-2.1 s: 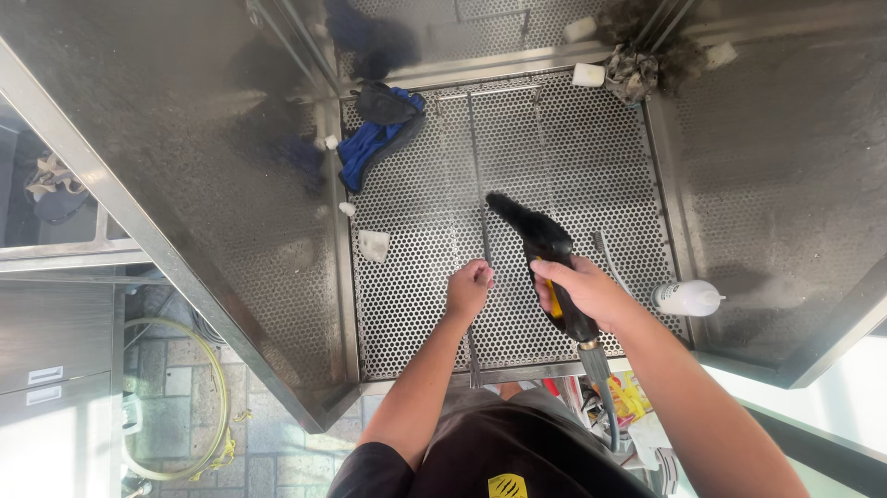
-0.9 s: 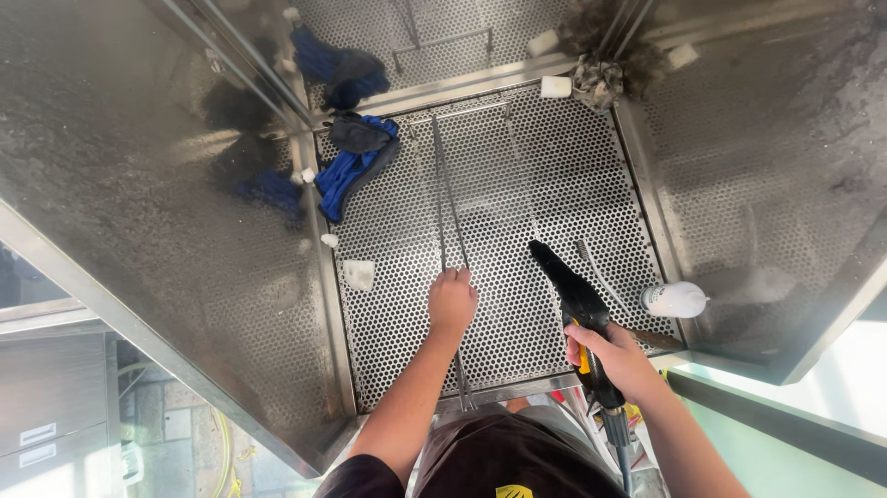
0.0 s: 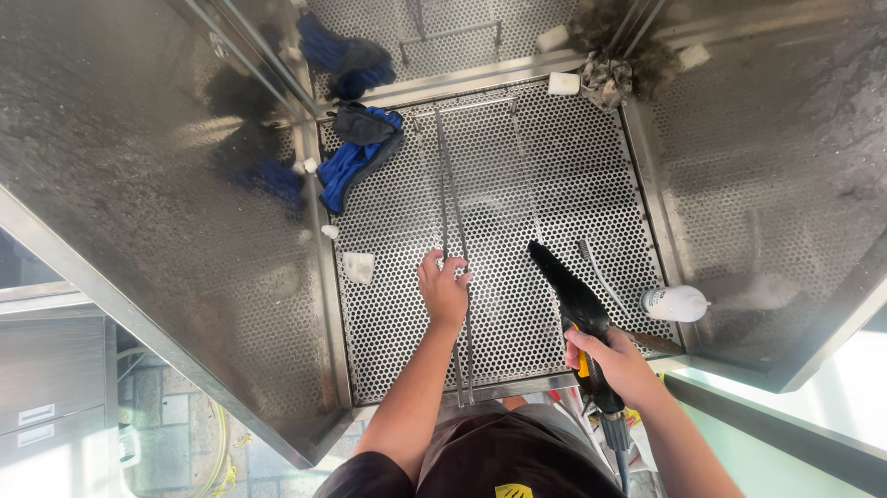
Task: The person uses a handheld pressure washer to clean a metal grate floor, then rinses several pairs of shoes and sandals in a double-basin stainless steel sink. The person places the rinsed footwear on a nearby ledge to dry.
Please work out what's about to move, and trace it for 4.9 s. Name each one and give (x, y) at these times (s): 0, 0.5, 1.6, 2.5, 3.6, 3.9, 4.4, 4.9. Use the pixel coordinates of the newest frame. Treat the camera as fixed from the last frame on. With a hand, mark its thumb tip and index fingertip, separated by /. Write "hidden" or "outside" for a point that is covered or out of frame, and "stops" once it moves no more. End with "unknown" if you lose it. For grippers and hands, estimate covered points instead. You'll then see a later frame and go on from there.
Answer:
black spray gun with yellow trigger: (582, 307) (580, 304) (523, 249) (488, 215) (474, 171) (472, 174) (508, 220) (555, 274)
gray shoelace: (455, 252) (450, 247) (455, 249) (457, 250) (457, 247) (457, 245) (445, 249) (437, 250)
left hand: (469, 276)/(463, 269) (453, 266)/(438, 250) (460, 261)/(456, 259) (460, 262)/(456, 263) (460, 263)/(457, 265) (460, 262)/(457, 264) (454, 251)/(446, 252) (431, 246)/(442, 242)
right hand: (573, 334)/(568, 344) (569, 331)/(566, 345) (521, 273)/(528, 294) (498, 235)/(507, 254) (483, 197)/(496, 214) (483, 199)/(496, 217) (523, 250)/(530, 272) (561, 303)/(551, 303)

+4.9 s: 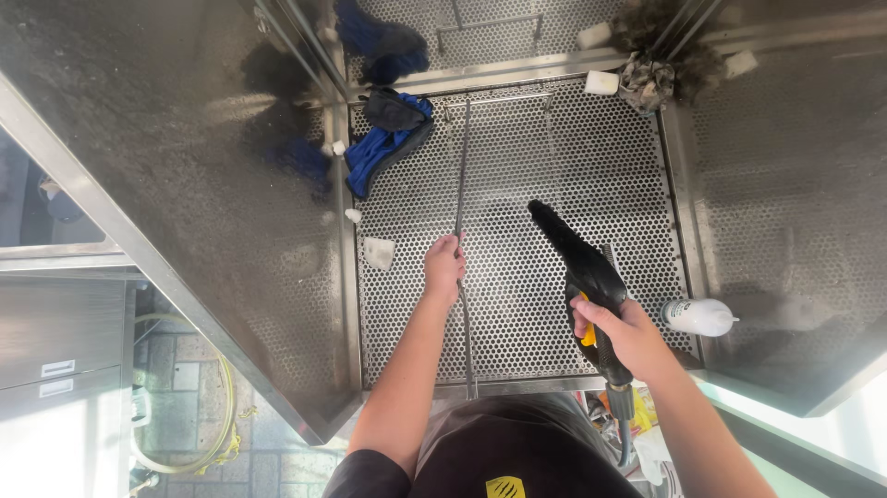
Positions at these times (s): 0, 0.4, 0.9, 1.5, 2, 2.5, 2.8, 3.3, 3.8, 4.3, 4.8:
black spray gun with yellow trigger: (593, 275) (575, 295) (561, 249) (609, 321) (618, 341) (616, 288) (632, 248) (642, 240) stops
gray shoelace: (459, 242) (459, 246) (459, 248) (487, 272) (449, 283) (404, 264) (414, 268) (460, 262) (493, 283) (533, 312) (458, 289)
left hand: (453, 237)/(465, 235) (454, 244)/(466, 245) (456, 249)/(468, 254) (493, 322)/(508, 316) (453, 277)/(477, 282) (408, 270)/(397, 260) (442, 309)/(415, 295) (493, 336)/(491, 334) (497, 266)/(497, 260) (564, 387)/(564, 386) (477, 298)/(482, 299)
right hand: (585, 307)/(573, 306) (564, 324)/(560, 336) (550, 275)/(553, 291) (597, 350)/(587, 348) (597, 370)/(593, 366) (594, 320)/(596, 310) (609, 269)/(625, 263) (602, 282)/(633, 249) (533, 339)/(508, 360) (583, 287)/(585, 285) (478, 336)/(486, 356)

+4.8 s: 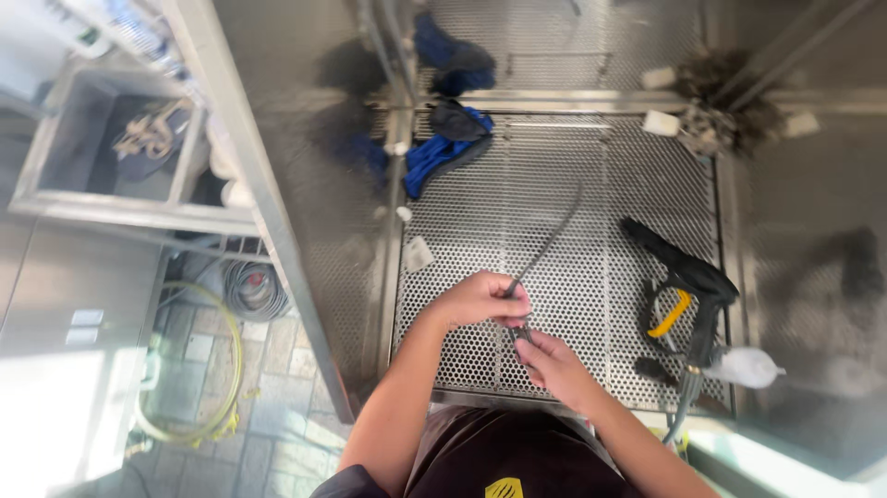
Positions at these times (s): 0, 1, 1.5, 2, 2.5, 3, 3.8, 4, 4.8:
gray shoelace: (518, 290) (332, 437) (211, 424) (131, 343) (89, 159) (150, 135) (164, 140) stops
beige slide sandal: hidden (257, 155) (257, 155) (257, 155) (257, 155) (257, 155) (249, 155) (257, 160) (281, 178)
beige slide sandal: hidden hidden (302, 105) (302, 105) (302, 105) (302, 105) (302, 105) (298, 101) (327, 135)
white slide sandal: hidden (290, 151) (290, 151) (290, 151) (290, 151) (290, 151) (265, 140) (273, 156) (294, 158)
dark gray insole with white logo: hidden hidden hidden (165, 137) (165, 137) (168, 130) (157, 170) stops
left hand: (526, 305)/(529, 307) outside/(280, 491) (134, 461)/(201, 429) (71, 327)/(97, 316) (28, 136)/(33, 130) (169, 146)/(166, 114) (231, 166)/(243, 128) (239, 173)/(254, 137) (283, 163)/(284, 146)
right hand: (517, 343)/(521, 365) (307, 454)/(309, 464) (129, 472)/(145, 470) (59, 362)/(45, 349) (88, 221)/(92, 197) (220, 206)/(237, 174) (264, 161)/(282, 132) (262, 116)/(280, 76) (296, 155)/(318, 148)

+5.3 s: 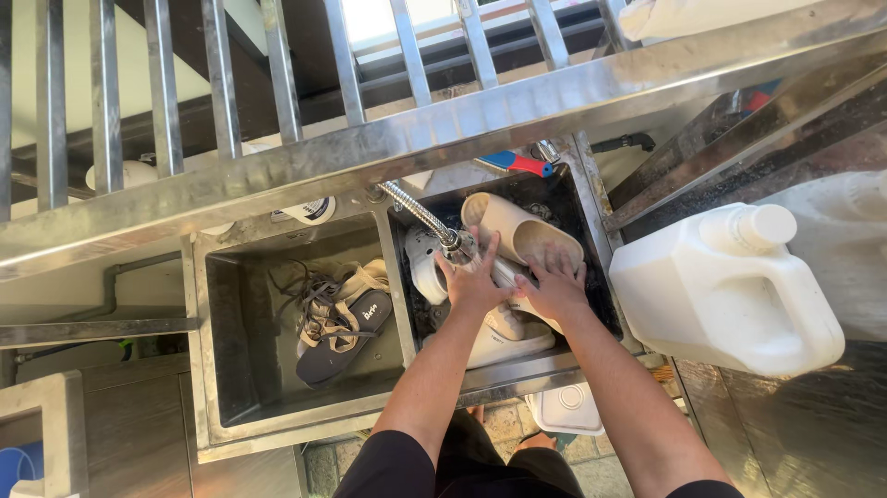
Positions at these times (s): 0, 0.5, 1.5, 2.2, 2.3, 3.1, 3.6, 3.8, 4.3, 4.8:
gray shoelace: (305, 295) (305, 295) (305, 295) (294, 307) (301, 307) (285, 356) stops
beige slide sandal: (492, 304) (493, 306) (473, 288) (473, 288) (473, 288) (473, 288) (476, 292) (472, 297) (466, 326) (478, 324)
beige slide sandal: (523, 235) (522, 237) (527, 228) (527, 228) (527, 228) (527, 228) (527, 228) (527, 228) (538, 237) (574, 287)
white slide sandal: (520, 288) (521, 280) (499, 309) stops
dark gray insole with white logo: (344, 338) (344, 338) (344, 338) (323, 358) (330, 358) (345, 367) (324, 386) stops
bundle of tan laces: (330, 313) (330, 313) (330, 313) (342, 304) (348, 311) (327, 325) stops
left hand: (522, 297)/(494, 232) (520, 298)/(497, 229) (389, 286)/(378, 269) (379, 337)/(366, 309) (381, 341)/(368, 318) (383, 317)/(373, 306) (473, 298)/(476, 309) (473, 300)/(478, 306) (499, 343)/(475, 342) (492, 330)/(486, 319)
right hand: (518, 280)/(529, 255) (517, 282)/(529, 255) (546, 324)/(549, 285) (497, 349)/(494, 311) (498, 355)/(495, 316) (486, 355)/(492, 309) (560, 328)/(552, 307) (567, 274)/(589, 259) (576, 263)/(607, 251) (595, 331)/(582, 324)

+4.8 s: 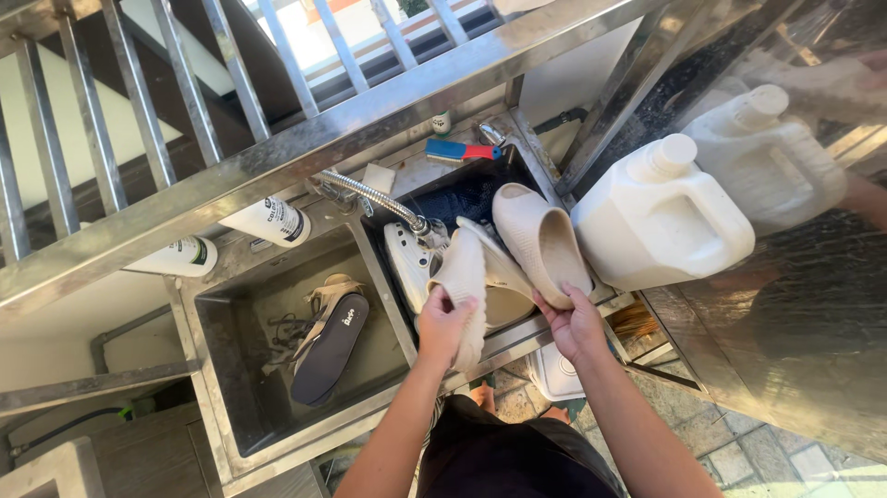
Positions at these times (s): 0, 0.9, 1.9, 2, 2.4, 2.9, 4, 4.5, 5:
beige slide sandal: (462, 293) (479, 255) (527, 297) (530, 301) (539, 292) (556, 276) (600, 288) (584, 262) (588, 246)
beige slide sandal: (541, 245) (530, 237) (489, 301) (485, 304) (489, 317) (506, 303) (603, 356) (570, 328) (577, 312)
white slide sandal: (499, 263) (499, 263) (499, 263) (499, 263) (499, 263) (499, 263) (504, 247) (494, 245) (478, 272)
left hand: (475, 296)/(468, 289) (532, 279)/(518, 262) (480, 348)/(469, 324) (481, 353)/(467, 329) (494, 373)/(475, 346) (515, 349)/(493, 326) (476, 242)/(469, 246) (470, 247)/(432, 225) (484, 294)/(477, 276)
right hand: (567, 280)/(556, 278) (561, 281)/(556, 274) (546, 293)/(543, 278) (555, 304)/(552, 289) (579, 325)/(577, 305) (555, 315)/(564, 296) (610, 339)/(606, 322) (585, 314)/(583, 293) (587, 301)/(585, 279)

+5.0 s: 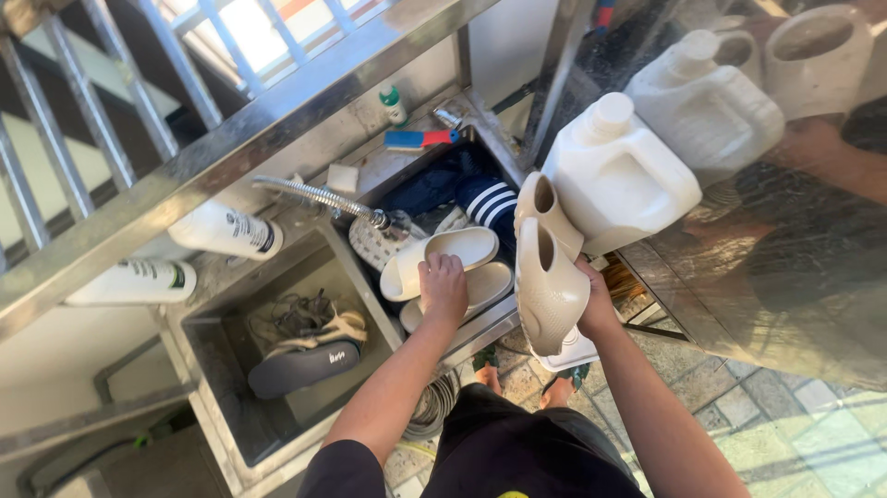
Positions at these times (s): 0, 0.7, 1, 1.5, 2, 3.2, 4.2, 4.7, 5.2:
beige slide sandal: (549, 221) (670, 367) (810, 473) outside outside outside outside outside outside
beige slide sandal: (547, 288) (667, 436) outside outside outside outside outside outside outside
white slide sandal: (437, 263) (464, 259) (525, 284) outside outside outside outside outside outside
white slide sandal: (468, 293) (468, 320) (559, 368) outside outside outside outside outside outside
left hand: (460, 283)/(451, 266) (435, 269)/(429, 258) (486, 297)/(482, 270) outside/(792, 478) outside outside outside outside outside
right hand: (557, 275)/(552, 254) (682, 418)/(676, 397) outside/(800, 497) outside outside outside outside outside outside

